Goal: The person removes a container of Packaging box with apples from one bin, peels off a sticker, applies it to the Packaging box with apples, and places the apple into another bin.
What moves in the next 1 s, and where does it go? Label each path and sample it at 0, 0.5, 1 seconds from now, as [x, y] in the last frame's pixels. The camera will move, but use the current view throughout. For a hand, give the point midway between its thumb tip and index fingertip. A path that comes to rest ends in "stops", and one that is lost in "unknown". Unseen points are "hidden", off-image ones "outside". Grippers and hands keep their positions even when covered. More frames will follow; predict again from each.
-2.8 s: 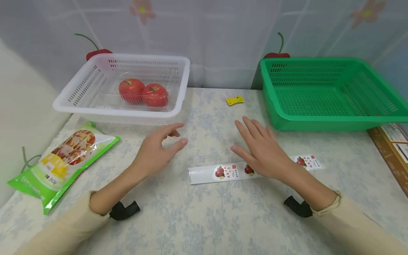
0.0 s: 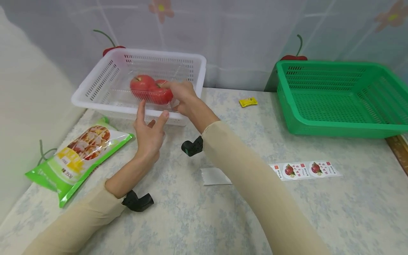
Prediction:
clear plastic box with two red apples: [154, 85] [152, 86] [153, 74]

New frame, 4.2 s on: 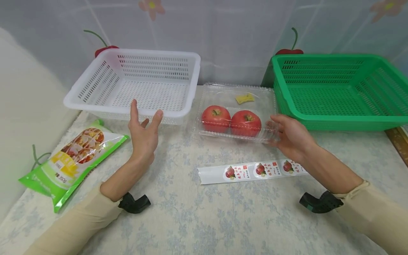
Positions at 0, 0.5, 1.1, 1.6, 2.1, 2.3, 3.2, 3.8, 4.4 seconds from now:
right hand: [275, 114] [277, 115] [287, 134] [272, 150] [237, 172] [232, 173] [230, 175] [231, 175] [233, 172]

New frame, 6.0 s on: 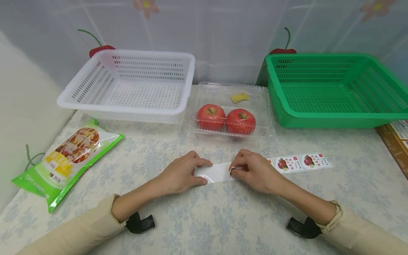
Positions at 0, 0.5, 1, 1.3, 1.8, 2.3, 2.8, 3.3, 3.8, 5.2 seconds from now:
white sticker with red fruit print: [232, 170] [236, 170] [240, 169] [242, 171] [241, 141] [239, 100] [232, 104] stops
left hand: [211, 174] [211, 175] [211, 174] [211, 174] [212, 175] [210, 132] [206, 128] [206, 130] stops
right hand: [233, 174] [236, 174] [242, 171] [244, 167] [244, 138] [243, 98] [236, 101] [234, 105] [234, 105] [231, 105]

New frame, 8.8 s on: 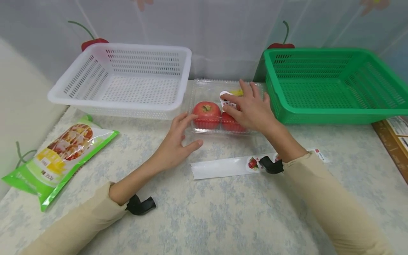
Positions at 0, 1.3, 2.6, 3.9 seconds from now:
right hand: [226, 101] [229, 103] [225, 107] [237, 91]

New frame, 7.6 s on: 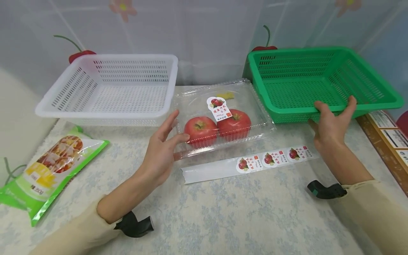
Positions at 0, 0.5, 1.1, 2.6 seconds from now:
clear plastic box with two red apples: [221, 118] [228, 112] [260, 79] [309, 79]
white sticker with red fruit print: [219, 108] [225, 100] [255, 67] [314, 73]
left hand: [184, 122] [186, 116] [214, 84] [295, 71]

